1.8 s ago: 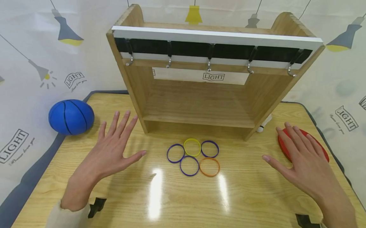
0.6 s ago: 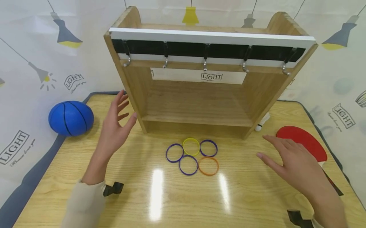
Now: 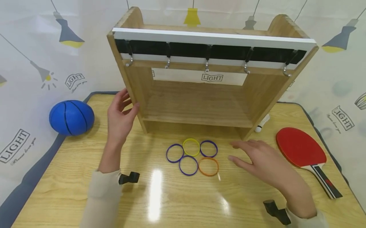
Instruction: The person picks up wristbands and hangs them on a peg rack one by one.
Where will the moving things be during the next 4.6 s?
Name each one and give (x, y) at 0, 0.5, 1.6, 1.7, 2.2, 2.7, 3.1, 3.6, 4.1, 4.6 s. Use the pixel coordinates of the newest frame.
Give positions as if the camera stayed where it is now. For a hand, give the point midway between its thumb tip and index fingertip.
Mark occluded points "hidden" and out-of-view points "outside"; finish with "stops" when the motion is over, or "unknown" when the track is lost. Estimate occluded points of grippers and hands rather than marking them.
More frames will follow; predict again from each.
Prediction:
right hand: (228, 150) (206, 147) (194, 168) (195, 170) (196, 170) (187, 161) (187, 160) (189, 159) (187, 158) (185, 157)

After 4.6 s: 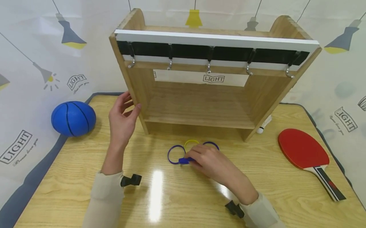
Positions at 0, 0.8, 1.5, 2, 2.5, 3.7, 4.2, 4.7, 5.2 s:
blue wristband: (186, 161) (181, 154) (141, 117) (133, 78) stops
right hand: (187, 158) (183, 151) (158, 112) (154, 81) (154, 79) (181, 125) (197, 154) stops

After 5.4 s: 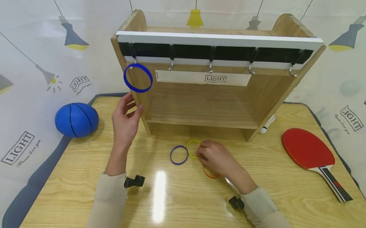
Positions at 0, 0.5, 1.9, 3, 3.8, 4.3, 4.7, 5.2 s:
yellow wristband: (195, 149) (194, 147) (196, 148) (164, 138) (169, 77) (170, 78) stops
right hand: (199, 155) (199, 151) (198, 146) (176, 131) (187, 80) (187, 82) (189, 84) (206, 105)

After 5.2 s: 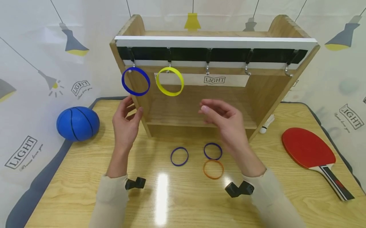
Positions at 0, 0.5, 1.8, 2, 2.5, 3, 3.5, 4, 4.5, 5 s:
blue wristband: (213, 151) (213, 151) (213, 151) (211, 150) (211, 144) (212, 145) (205, 144) (200, 97) (206, 78) (205, 81)
right hand: (204, 106) (225, 127) (218, 156) (216, 154) (213, 147) (212, 144) (208, 141) (214, 98) (221, 82) (220, 83)

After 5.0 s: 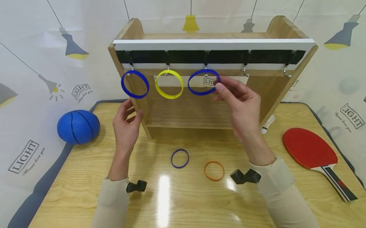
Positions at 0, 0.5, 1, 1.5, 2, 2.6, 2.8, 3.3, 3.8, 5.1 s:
orange wristband: (214, 171) (214, 171) (214, 171) (214, 171) (214, 171) (214, 171) (215, 171) (215, 170) (214, 161) (228, 113)
right hand: (219, 85) (222, 88) (223, 99) (215, 140) (214, 151) (216, 162) (217, 162) (217, 159) (216, 156) (241, 108)

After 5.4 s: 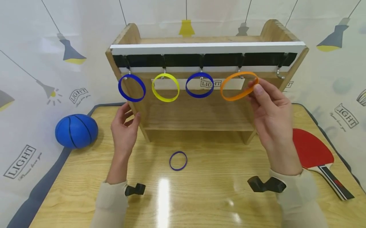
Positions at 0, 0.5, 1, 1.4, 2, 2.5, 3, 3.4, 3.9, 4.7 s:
blue wristband: (178, 161) (178, 161) (178, 161) (178, 161) (178, 161) (178, 161) (179, 161) (189, 168) (191, 175) (195, 169)
right hand: (252, 86) (250, 88) (250, 93) (245, 104) (207, 142) (189, 156) (187, 159) (188, 159) (193, 163) (197, 161)

